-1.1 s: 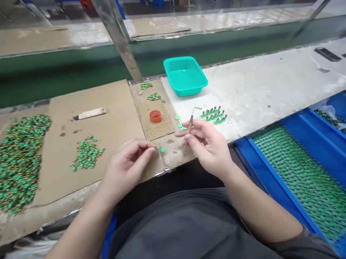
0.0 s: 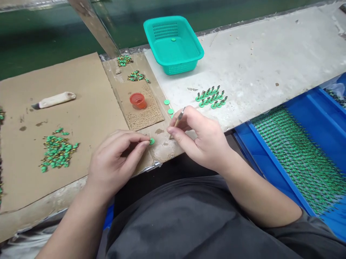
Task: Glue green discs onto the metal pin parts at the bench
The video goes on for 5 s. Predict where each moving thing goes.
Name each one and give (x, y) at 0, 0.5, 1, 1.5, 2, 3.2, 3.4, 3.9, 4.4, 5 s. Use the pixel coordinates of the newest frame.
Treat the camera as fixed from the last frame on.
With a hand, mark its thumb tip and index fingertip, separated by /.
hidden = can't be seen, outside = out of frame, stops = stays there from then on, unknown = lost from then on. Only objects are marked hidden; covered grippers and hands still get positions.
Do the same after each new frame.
wooden glue applicator stick with needle tip: (178, 121) (176, 119) (178, 117) (176, 114) (169, 123) (170, 119) (170, 121) (165, 125) (149, 130) (174, 118)
right hand: (168, 129)/(173, 132) (162, 129)/(169, 134) (165, 131)/(170, 134) (158, 137)/(166, 142) (143, 139)/(154, 144) (142, 138)/(157, 143) (140, 139)/(160, 145) (135, 142)/(154, 147) (131, 145)/(138, 142) (146, 137)/(161, 144)

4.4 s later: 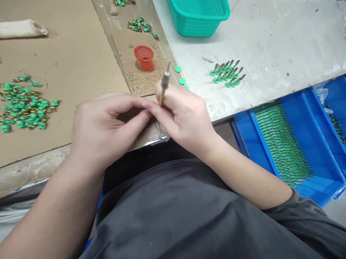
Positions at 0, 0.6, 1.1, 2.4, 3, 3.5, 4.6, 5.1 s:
wooden glue applicator stick with needle tip: (164, 90) (196, 79) (189, 82) (188, 58) (178, 59) (175, 61) (172, 63) (193, 62)
left hand: (146, 109)/(155, 107) (152, 107)/(155, 107) stops
right hand: (142, 103)/(146, 105) (161, 96)/(172, 112) (157, 100)/(162, 114) (155, 88)/(166, 102) (153, 92)/(166, 104) (152, 94)/(163, 106) (150, 94)/(160, 109) (166, 89)/(166, 98)

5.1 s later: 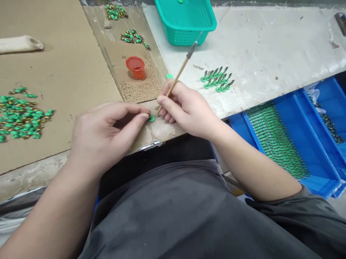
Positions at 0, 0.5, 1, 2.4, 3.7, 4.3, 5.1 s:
wooden glue applicator stick with needle tip: (180, 72) (179, 83) (191, 92) (200, 88) (165, 81) (192, 94) (195, 106)
small green and bronze pin part: (150, 115) (151, 119) (154, 122) (154, 122) (153, 122) (148, 121) (103, 146)
small green disc: (152, 119) (153, 121) (156, 123) (157, 124) (155, 125) (152, 125) (117, 166)
left hand: (145, 114)/(148, 112) (147, 122)/(151, 117) (151, 124)/(155, 120) (156, 124)/(157, 121) (147, 122)/(149, 120) (142, 118)/(144, 120) unknown
right hand: (156, 98)/(157, 105) (159, 112)/(159, 119) (162, 118)/(160, 122) (171, 112)/(169, 116) (150, 118)/(151, 124) (166, 110)/(170, 115) (170, 119)/(170, 124)

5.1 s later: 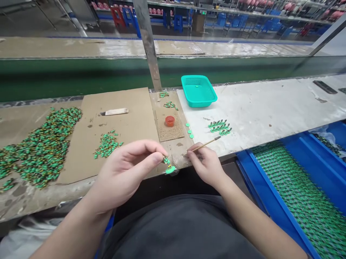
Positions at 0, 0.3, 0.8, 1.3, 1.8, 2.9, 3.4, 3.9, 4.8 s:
wooden glue applicator stick with needle tip: (204, 145) (203, 145) (203, 144) (205, 135) (201, 141) (201, 143) (197, 145) (203, 145) (207, 150)
small green and bronze pin part: (167, 161) (169, 161) (173, 157) (181, 151) stops
small green disc: (170, 170) (173, 170) (177, 162) (183, 153) (184, 154) (182, 155) hidden hidden (181, 155)
left hand: (168, 152)/(167, 158) (166, 152)/(166, 160) (167, 149)/(166, 158) (180, 153)/(181, 151) (180, 153)/(181, 153) (179, 153)/(179, 154) (179, 153)/(179, 156) stops
right hand: (188, 152)/(187, 155) (188, 152)/(187, 155) (188, 152)/(188, 155) (191, 148)/(191, 152) (189, 151)/(188, 155) (182, 153)/(187, 157) stops

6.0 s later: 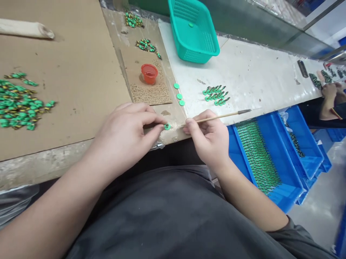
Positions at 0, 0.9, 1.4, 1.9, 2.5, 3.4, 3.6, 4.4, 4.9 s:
wooden glue applicator stick with needle tip: (219, 117) (201, 114) (198, 114) (192, 116) (214, 117) (210, 121) stops
small green and bronze pin part: (165, 125) (169, 126) (169, 128) (171, 126) (172, 125) hidden hidden hidden hidden
left hand: (161, 124)/(165, 126) (166, 127)/(165, 127) (164, 127)/(164, 129) (163, 127)/(161, 132) (173, 123)/(169, 123) unknown
right hand: (184, 119)/(190, 130) (174, 124)/(181, 133) (170, 124)/(178, 133) (167, 123)/(172, 134) (188, 118)/(190, 127) (188, 120)/(187, 132) stops

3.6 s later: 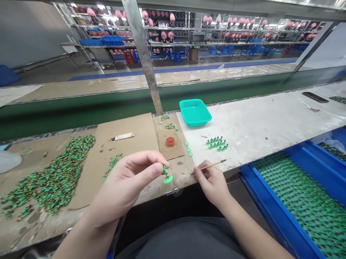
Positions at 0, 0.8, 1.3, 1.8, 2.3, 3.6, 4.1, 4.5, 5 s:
wooden glue applicator stick with needle tip: (211, 165) (211, 166) (211, 166) (210, 166) (211, 166) (219, 159) (210, 168) (202, 173) (205, 169)
small green and bronze pin part: (165, 171) (161, 176) (162, 178) (162, 178) (162, 173) (183, 165) stops
small green disc: (168, 179) (162, 183) (164, 182) (164, 182) (163, 180) (184, 168) stops
left hand: (166, 164)/(166, 170) (163, 164)/(157, 173) (166, 165)/(156, 177) (167, 165)/(158, 177) (164, 164)/(163, 170) (181, 168)/(181, 167) (184, 182)/(187, 179) (186, 186)/(188, 188) (182, 185)/(185, 182)
right hand: (194, 167)/(196, 176) (194, 167)/(196, 176) (194, 167)/(195, 176) (194, 167)/(196, 176) (195, 168)/(195, 176) (199, 161)/(201, 164) (200, 167)/(202, 172) (195, 173)/(197, 178) (196, 167)/(197, 175)

